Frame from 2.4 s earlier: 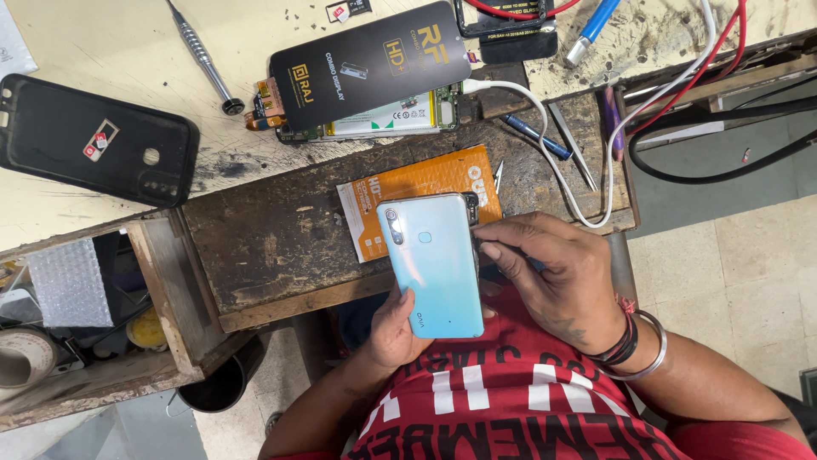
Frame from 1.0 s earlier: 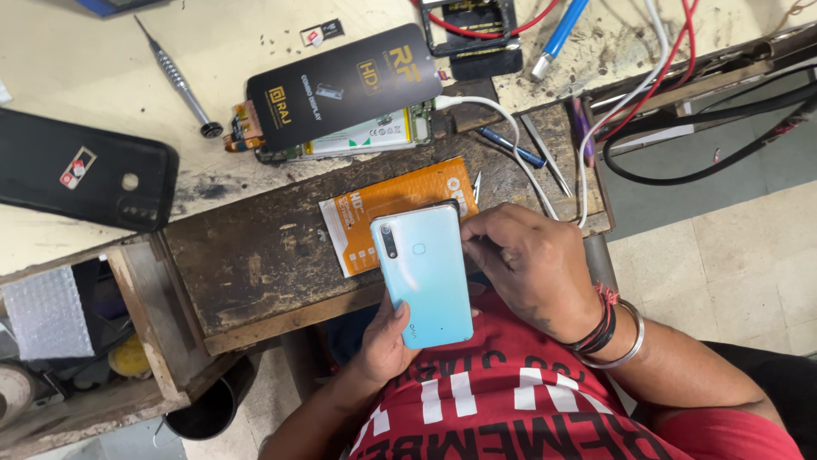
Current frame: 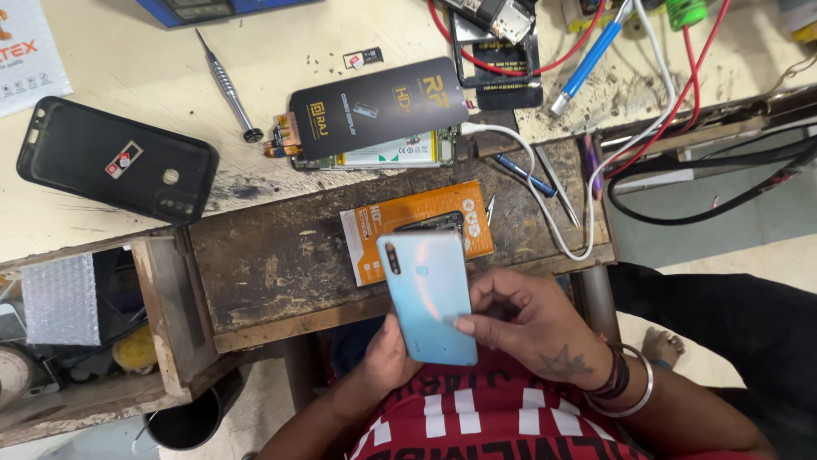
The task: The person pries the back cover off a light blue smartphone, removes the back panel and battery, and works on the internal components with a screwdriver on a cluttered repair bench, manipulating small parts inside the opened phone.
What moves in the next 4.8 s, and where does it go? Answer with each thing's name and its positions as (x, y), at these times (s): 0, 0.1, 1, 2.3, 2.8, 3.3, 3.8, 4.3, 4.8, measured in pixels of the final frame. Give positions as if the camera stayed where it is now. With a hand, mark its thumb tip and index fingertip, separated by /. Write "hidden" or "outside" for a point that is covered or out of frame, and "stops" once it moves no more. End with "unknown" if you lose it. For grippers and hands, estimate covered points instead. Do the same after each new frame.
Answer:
smartphone body with white battery: (431, 279) (430, 264) (423, 267) (420, 233) (401, 244) stops
small dark blue-handled blade tool: (525, 175) (525, 175) (525, 175) (525, 175) (525, 175) (532, 186) (541, 199) (499, 229) (495, 226)
left hand: (388, 314)/(436, 291) (376, 311)/(438, 291) (399, 290)/(419, 247) (375, 276)/(342, 195) (357, 283)/(331, 206) stops

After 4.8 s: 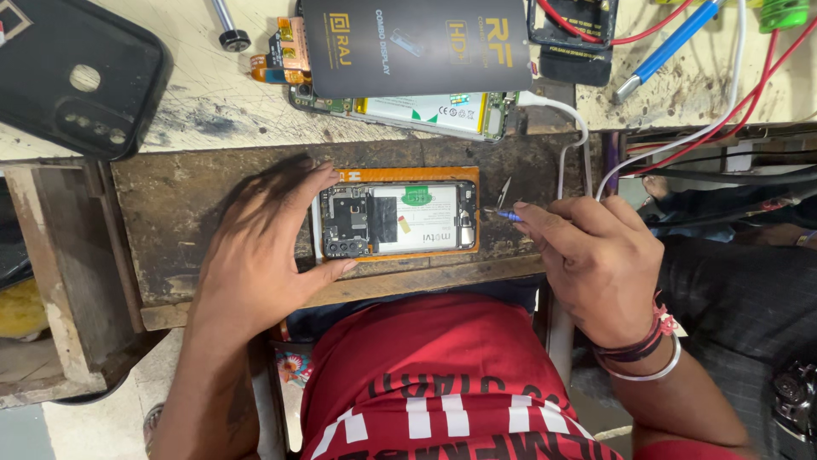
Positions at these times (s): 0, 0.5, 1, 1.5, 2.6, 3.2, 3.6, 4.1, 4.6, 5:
small dark blue-handled blade tool: (516, 217) (494, 221) hidden hidden (490, 209) (511, 223) (508, 204) (498, 203) (478, 227) (480, 216)
left hand: (349, 268)/(324, 166) (351, 273)/(326, 173) (349, 274)/(322, 171) (350, 271)/(324, 170) (373, 271)/(359, 186) (463, 235)/(463, 212) (410, 217)/(424, 212) (413, 216)/(420, 214) stops
right hand: (529, 229)/(523, 206) (527, 258)/(504, 229) (530, 247)/(522, 232) (530, 239)/(518, 225) (536, 237)/(510, 213) (528, 235)/(518, 212) (521, 215)/(520, 200) (530, 231)/(508, 208) (520, 229)/(521, 216) (517, 225)/(522, 217)

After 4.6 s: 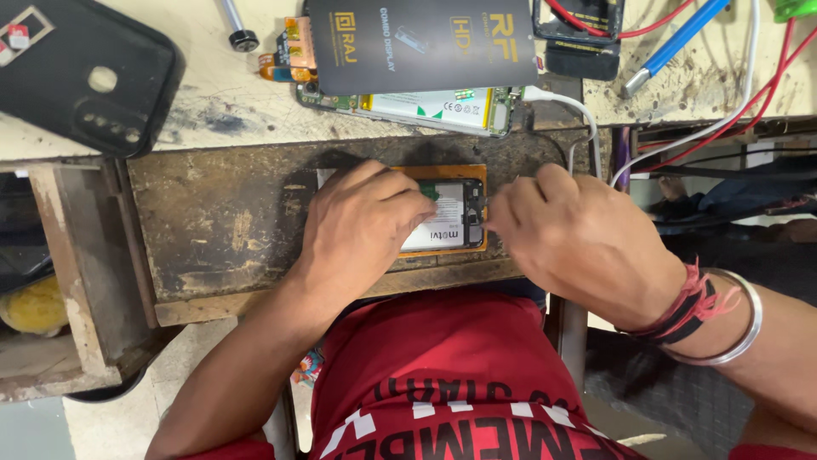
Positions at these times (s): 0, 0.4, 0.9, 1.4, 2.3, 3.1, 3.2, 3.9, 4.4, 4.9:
small dark blue-handled blade tool: (485, 225) (487, 214) (489, 200) (493, 198) hidden hidden (500, 189) (485, 203) (506, 178) hidden
left hand: (421, 215)/(426, 211) (425, 215)/(422, 211) (422, 213)/(424, 211) (422, 212)/(425, 211) (419, 207)/(424, 206) (424, 204)/(433, 197) (420, 201)/(433, 194) (431, 203)/(442, 191) (418, 209)/(432, 202) (415, 210)/(429, 205)
right hand: (527, 225)/(528, 212) (524, 222)/(529, 214) (528, 217)/(528, 207) (532, 214)/(524, 202) (531, 218)/(512, 199) (536, 217)/(516, 196) (543, 224)/(508, 199) (497, 203)/(492, 187) (521, 187)/(517, 171) (526, 197)/(500, 175)

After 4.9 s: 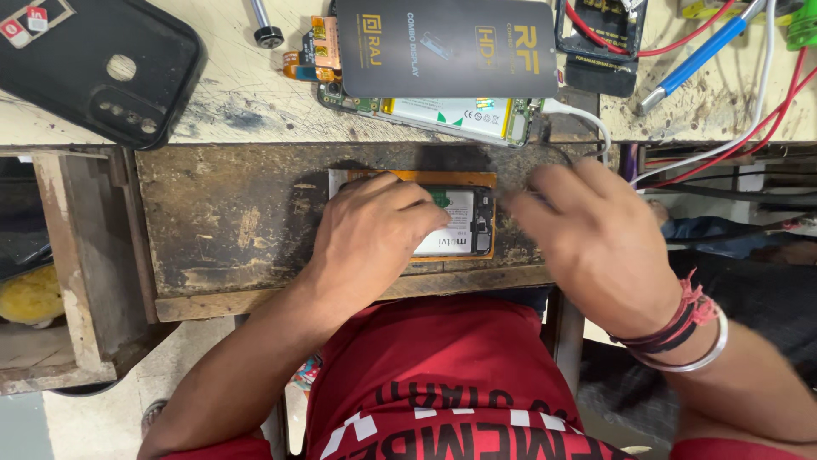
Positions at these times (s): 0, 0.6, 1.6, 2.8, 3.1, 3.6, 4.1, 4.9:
right hand: (539, 219)/(515, 196) (533, 216)/(530, 202) (518, 223)/(518, 211) (520, 226)/(527, 218) (522, 223)/(524, 211) (527, 208)/(528, 197) (523, 216)/(524, 205) (532, 217)/(528, 207)

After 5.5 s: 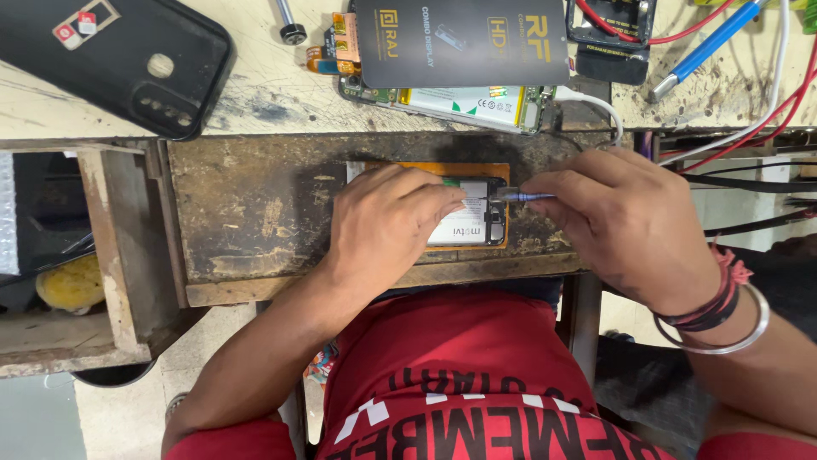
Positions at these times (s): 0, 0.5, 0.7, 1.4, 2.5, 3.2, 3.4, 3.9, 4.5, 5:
small dark blue-handled blade tool: (529, 197) (514, 202) (517, 197) (565, 202) (533, 178) (526, 180) hidden hidden hidden hidden
left hand: (458, 210)/(455, 197) (454, 206)/(455, 198) (447, 204)/(459, 196) outside (402, 247)/(398, 168) stops
right hand: (540, 206)/(529, 185) (520, 207)/(518, 191) (524, 205)/(525, 186) (561, 203)/(565, 188) (551, 189)/(548, 175) (557, 200)/(534, 177) (550, 215)/(530, 196) (542, 190)/(554, 183) (555, 198)/(547, 184) (549, 193)/(536, 178)

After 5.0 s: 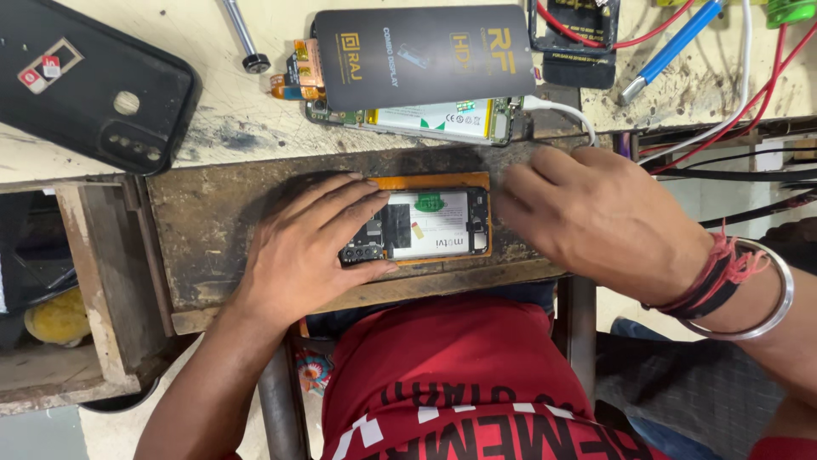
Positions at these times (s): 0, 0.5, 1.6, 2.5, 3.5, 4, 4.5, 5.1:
small dark blue-handled blade tool: hidden hidden (443, 226) (520, 219) (522, 249) (506, 255) (490, 254) hidden
left hand: (389, 266)/(380, 194) (389, 267)/(379, 195) (395, 244)/(387, 218) outside (384, 271)/(377, 193) (386, 267)/(376, 192) stops
right hand: (538, 206)/(523, 192) (541, 212)/(521, 195) (452, 230)/(447, 212) (525, 222)/(519, 207) (543, 259)/(532, 240) (539, 269)/(514, 244) (526, 275)/(533, 264) (536, 267)/(539, 261)

